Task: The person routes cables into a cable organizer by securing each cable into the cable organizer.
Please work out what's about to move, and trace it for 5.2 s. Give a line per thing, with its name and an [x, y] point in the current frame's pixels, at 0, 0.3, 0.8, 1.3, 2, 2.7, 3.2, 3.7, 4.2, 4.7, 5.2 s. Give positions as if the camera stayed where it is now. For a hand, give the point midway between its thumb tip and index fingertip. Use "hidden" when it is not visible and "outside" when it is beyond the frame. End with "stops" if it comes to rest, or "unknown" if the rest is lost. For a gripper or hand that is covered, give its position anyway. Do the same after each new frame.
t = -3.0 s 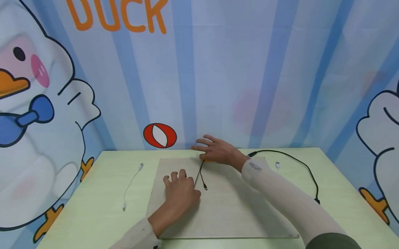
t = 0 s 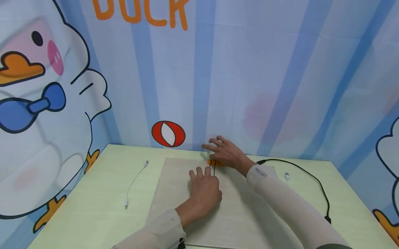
short black cable: [214, 172] [215, 173] [216, 176] [222, 179] [229, 174] stops
left hand: [215, 185] [215, 187] [216, 187] [212, 185] [197, 183] [179, 182] [160, 183] [145, 190] [135, 194] [131, 199] [131, 199]
right hand: [214, 157] [214, 156] [216, 156] [213, 154] [200, 157] [185, 160] [177, 161] [172, 164] [166, 165] [159, 165] [152, 165]

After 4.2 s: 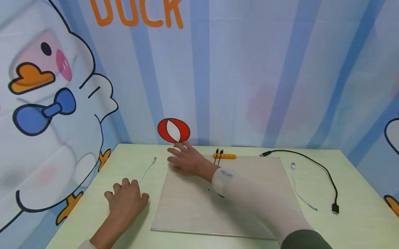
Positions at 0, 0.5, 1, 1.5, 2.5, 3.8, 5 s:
short white cable: [143, 177] [143, 177] [143, 177] [137, 177] [148, 182] [161, 184] [188, 180]
left hand: [144, 188] [140, 193] [140, 193] [140, 191] [147, 196] [158, 192] [179, 188]
right hand: [172, 161] [166, 160] [159, 161] [156, 162] [164, 162] [178, 158] [196, 154]

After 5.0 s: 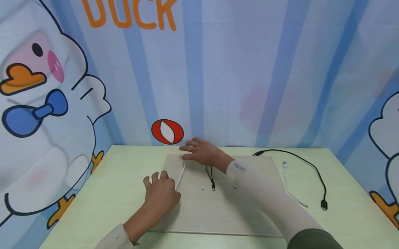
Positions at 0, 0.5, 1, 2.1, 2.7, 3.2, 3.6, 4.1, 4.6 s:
short white cable: [180, 178] [189, 175] [196, 173] [214, 167] [217, 165] [217, 163] [216, 162] [217, 161] hidden
left hand: [174, 188] [183, 185] [192, 185] [212, 182] [218, 178] [218, 176] [218, 176] [222, 175] [222, 176]
right hand: [190, 154] [198, 154] [204, 152] [216, 152] stops

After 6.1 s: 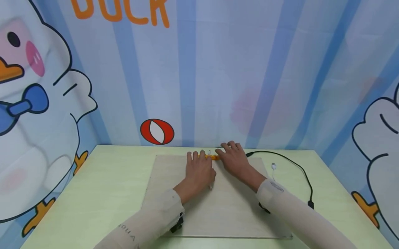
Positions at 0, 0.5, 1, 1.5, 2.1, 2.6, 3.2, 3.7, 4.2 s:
left hand: [209, 163] [213, 158] [223, 156] [223, 155] [232, 152] [240, 155] [251, 159] [261, 161] [270, 166]
right hand: [217, 152] [223, 159] [232, 166] [241, 173] [255, 178] [267, 187] [277, 193] [284, 198] [287, 201]

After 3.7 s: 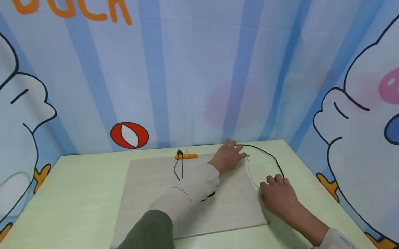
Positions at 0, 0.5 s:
left hand: [237, 155] [246, 159]

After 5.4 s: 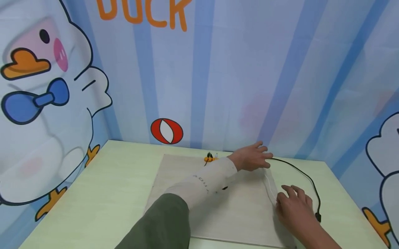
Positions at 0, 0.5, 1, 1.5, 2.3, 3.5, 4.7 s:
white USB cable: [269, 187] [259, 184] [251, 183] [241, 179] [228, 176] [221, 171] [220, 169]
left hand: [257, 163] [248, 161] [242, 158] [233, 156] [223, 155] stops
right hand: [271, 198] [261, 194] [253, 191] [244, 188] [232, 184] [223, 181] [220, 182]

